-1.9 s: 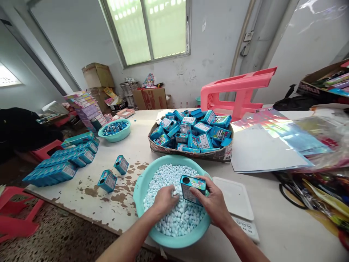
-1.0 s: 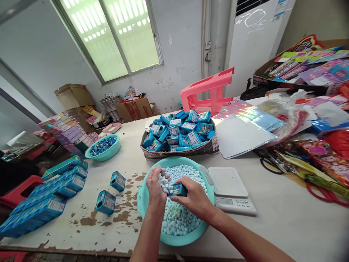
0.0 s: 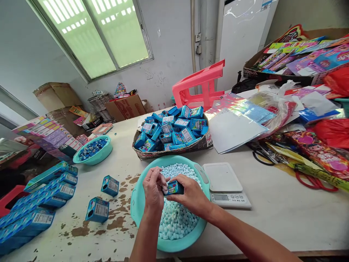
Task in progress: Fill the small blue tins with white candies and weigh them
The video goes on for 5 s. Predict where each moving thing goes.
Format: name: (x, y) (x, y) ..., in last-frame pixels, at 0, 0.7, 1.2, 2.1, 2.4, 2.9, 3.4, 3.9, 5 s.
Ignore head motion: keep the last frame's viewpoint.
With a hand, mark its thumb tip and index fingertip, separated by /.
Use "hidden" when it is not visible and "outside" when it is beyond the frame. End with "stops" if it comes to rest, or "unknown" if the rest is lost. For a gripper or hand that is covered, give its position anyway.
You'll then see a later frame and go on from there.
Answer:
small blue tin: (174, 188) (181, 178) (181, 181) (172, 184) (172, 182) (174, 181) (175, 182) (224, 166) (222, 173)
handful of white candies: hidden hidden (159, 188) (162, 177) (162, 175) (163, 175) hidden hidden hidden
left hand: (159, 168)/(161, 171) (185, 217)/(187, 200) (163, 175)/(160, 175) (158, 162)/(156, 168) (159, 160)/(157, 166) (161, 160)/(160, 166) (157, 161)/(158, 165) (178, 202)/(170, 194) (171, 203)/(173, 196)
right hand: (168, 199)/(169, 185) (181, 182)/(181, 171) (178, 185)/(180, 174) (167, 193)/(170, 180) (167, 191)/(170, 177) (169, 190)/(172, 177) (172, 188)/(175, 176) (221, 166)/(226, 159) unknown

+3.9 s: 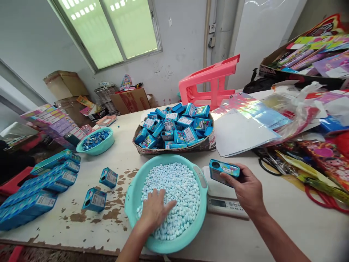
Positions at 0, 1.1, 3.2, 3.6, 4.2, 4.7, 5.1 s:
small blue tin: (224, 172) (220, 179) stops
small blue tin: (190, 135) hidden (170, 212) (177, 212) (165, 205) (161, 207) (164, 200)
handful of white candies: hidden hidden (155, 214) (153, 212) (147, 197) stops
left hand: (171, 205)/(165, 195) (164, 205)/(167, 198) (152, 195)/(153, 198) (149, 193)/(153, 197) (141, 177)/(145, 184) (144, 176)/(145, 182) (146, 174)/(148, 180)

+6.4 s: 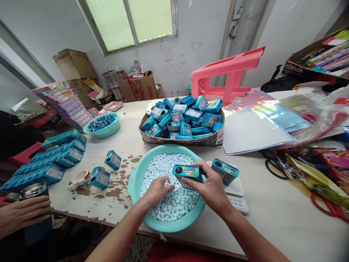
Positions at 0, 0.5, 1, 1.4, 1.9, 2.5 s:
small blue tin: (187, 175) (173, 180) (171, 178) (171, 178) (173, 173) (177, 180)
left hand: (174, 184)/(171, 186) (160, 155)/(157, 160) (154, 151)/(157, 161) (154, 150)/(157, 160) (157, 150)/(158, 159) (161, 151)/(162, 160)
right hand: (184, 177)/(190, 167) (169, 185)/(171, 175) (164, 184)/(167, 173) (165, 182)/(169, 173) (166, 179)/(169, 170) (167, 183)/(171, 173)

